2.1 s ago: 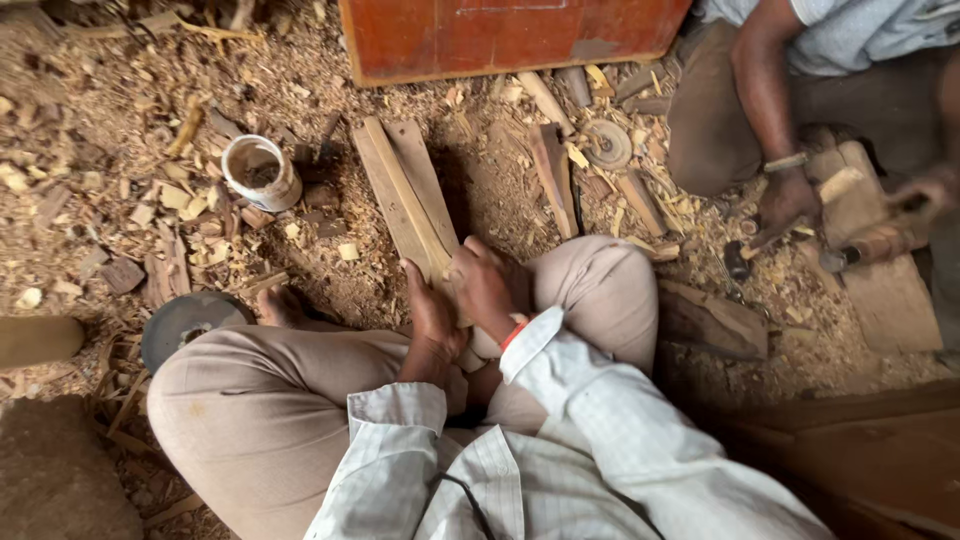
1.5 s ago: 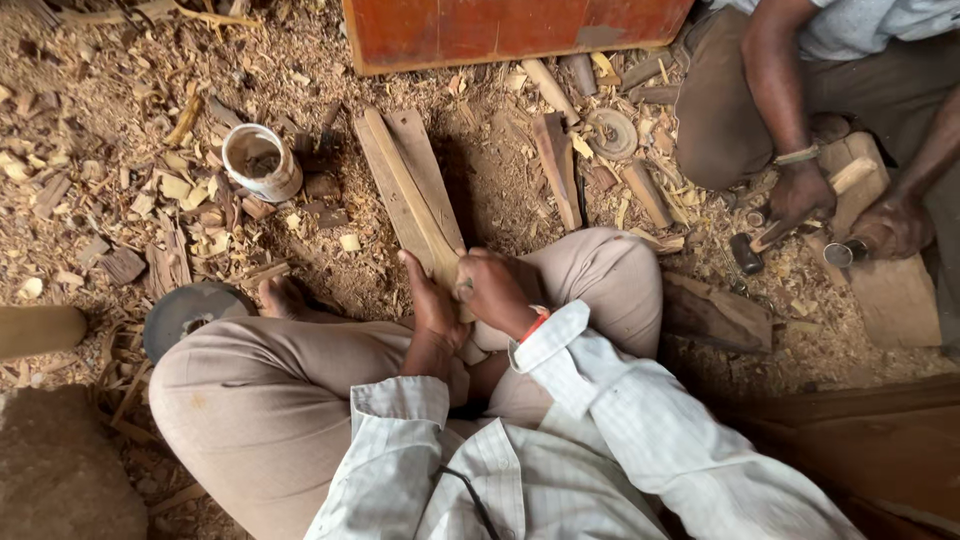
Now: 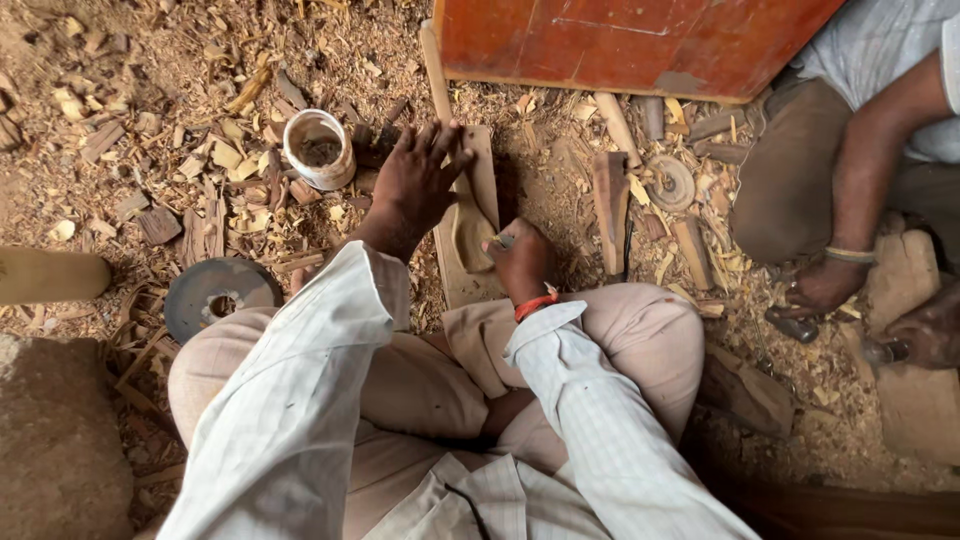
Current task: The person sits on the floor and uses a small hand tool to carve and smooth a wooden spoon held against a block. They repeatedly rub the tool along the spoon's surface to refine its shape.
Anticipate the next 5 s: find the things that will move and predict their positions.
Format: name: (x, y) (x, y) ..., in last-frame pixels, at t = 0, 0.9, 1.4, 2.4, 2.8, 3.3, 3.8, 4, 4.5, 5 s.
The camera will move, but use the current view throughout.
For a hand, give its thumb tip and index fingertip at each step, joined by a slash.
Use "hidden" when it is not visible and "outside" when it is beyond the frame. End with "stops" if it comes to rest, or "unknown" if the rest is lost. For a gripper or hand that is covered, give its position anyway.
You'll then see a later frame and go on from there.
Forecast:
wooden spoon: (451, 153) (444, 144) (446, 143) (447, 147) (437, 151) (445, 178) (473, 306) (481, 334) stops
small folded piece of sandpaper: (498, 243) (485, 225) (497, 240) (489, 217) (515, 241) (549, 215) (569, 224) (512, 254) (499, 255) (496, 245)
left hand: (466, 196)/(473, 145) (459, 159)/(456, 148) (468, 171)/(463, 142) (461, 165)/(460, 155) (459, 197)/(456, 142) (454, 193)/(470, 167) (475, 291)/(483, 287) (483, 312)/(497, 316) (481, 283)/(485, 301) (475, 287)/(484, 301)
right hand: (483, 242)/(502, 239) (483, 226)/(502, 227) (481, 232)/(492, 233) (473, 228)/(489, 228) (513, 234)/(522, 237) (554, 213)/(554, 217) (563, 221)/(565, 210) (511, 255)/(514, 252) (480, 255)/(501, 247) (471, 246)/(486, 236)

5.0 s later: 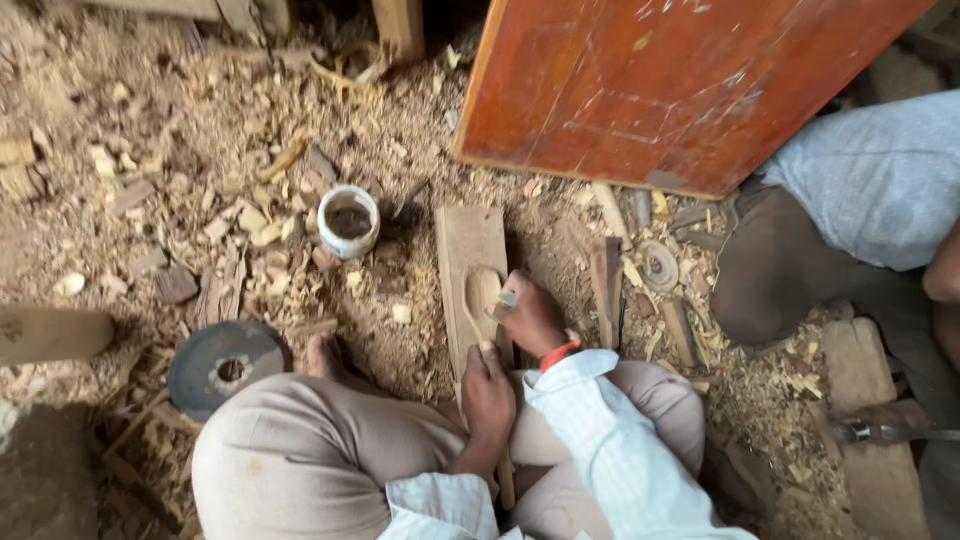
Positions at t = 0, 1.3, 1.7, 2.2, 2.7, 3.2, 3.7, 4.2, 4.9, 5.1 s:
small folded piece of sandpaper: (502, 301) (506, 287) (496, 291) (476, 289) (474, 285) hidden hidden hidden (486, 280) (495, 305)
right hand: (478, 302)/(493, 292) (489, 291)/(503, 284) (483, 297)/(487, 272) (476, 288)/(485, 276) (485, 287)/(482, 278) (478, 289)/(470, 265) (483, 284)/(484, 277) (483, 285)/(488, 272) (486, 290)/(490, 275) (484, 288)/(492, 284)

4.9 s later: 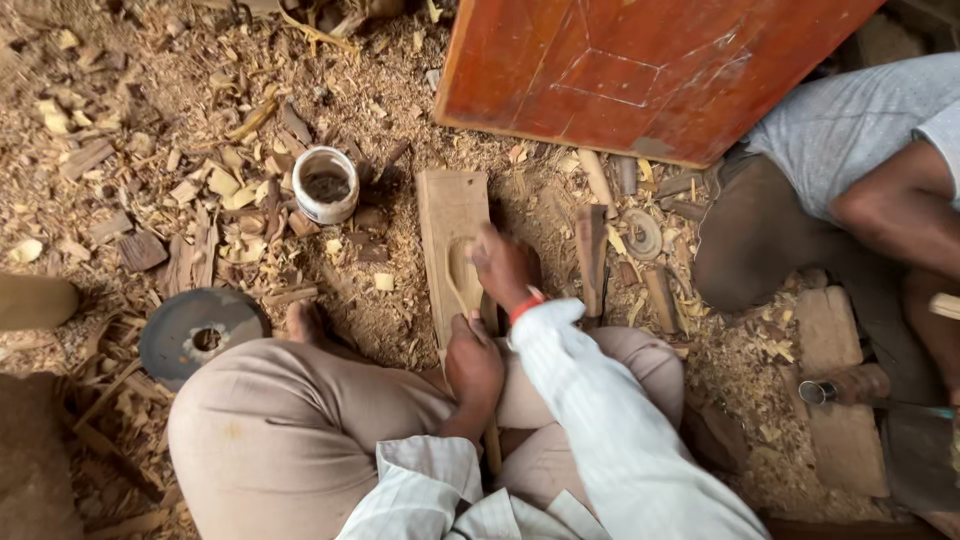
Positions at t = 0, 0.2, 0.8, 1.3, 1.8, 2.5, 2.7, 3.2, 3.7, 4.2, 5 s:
wooden spoon: (480, 354) (484, 357) (481, 352) (480, 349) (494, 362) (458, 355) (442, 353) (442, 345) (461, 349) (449, 347) (445, 345)
small folded piece of sandpaper: (475, 251) (484, 276) (483, 253) (484, 260) (503, 326) (434, 296) (482, 263) (476, 251) (474, 252) (483, 269) (458, 272)
left hand: (478, 312)/(479, 330) (480, 313)/(479, 327) (479, 314)/(475, 327) (476, 311)/(476, 324) (497, 327)/(498, 292) (451, 281)/(440, 280) (483, 272)/(482, 264) (461, 278)/(474, 258) (453, 275)/(459, 257) (475, 282)/(487, 269) (453, 283)/(464, 274)
right hand: (475, 261)/(479, 246) (474, 258)/(482, 254) (483, 257)/(499, 253) (484, 266)/(497, 261) (511, 301)/(509, 318) (469, 300)/(473, 301) (429, 328)/(449, 299) (434, 327)/(446, 315) (450, 324)/(455, 304) (439, 324)/(446, 310) (436, 324)/(444, 308)

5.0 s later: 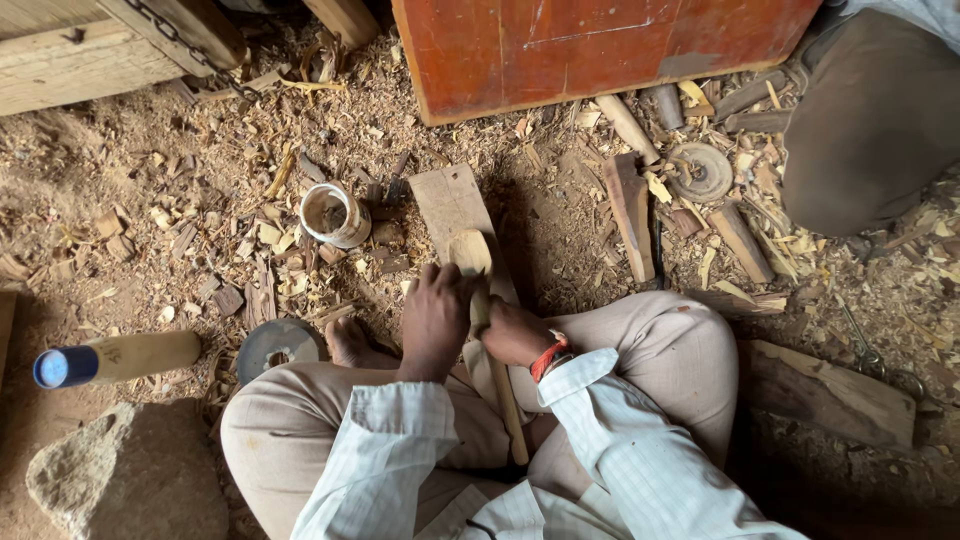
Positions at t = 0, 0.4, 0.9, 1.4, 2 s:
small folded piece of sandpaper: (468, 279) (470, 274) (471, 281) (472, 259) (474, 269)
left hand: (462, 290)/(477, 278) (478, 285)/(473, 275) (490, 294)/(485, 288) (489, 262)/(480, 264) (484, 265)/(472, 285)

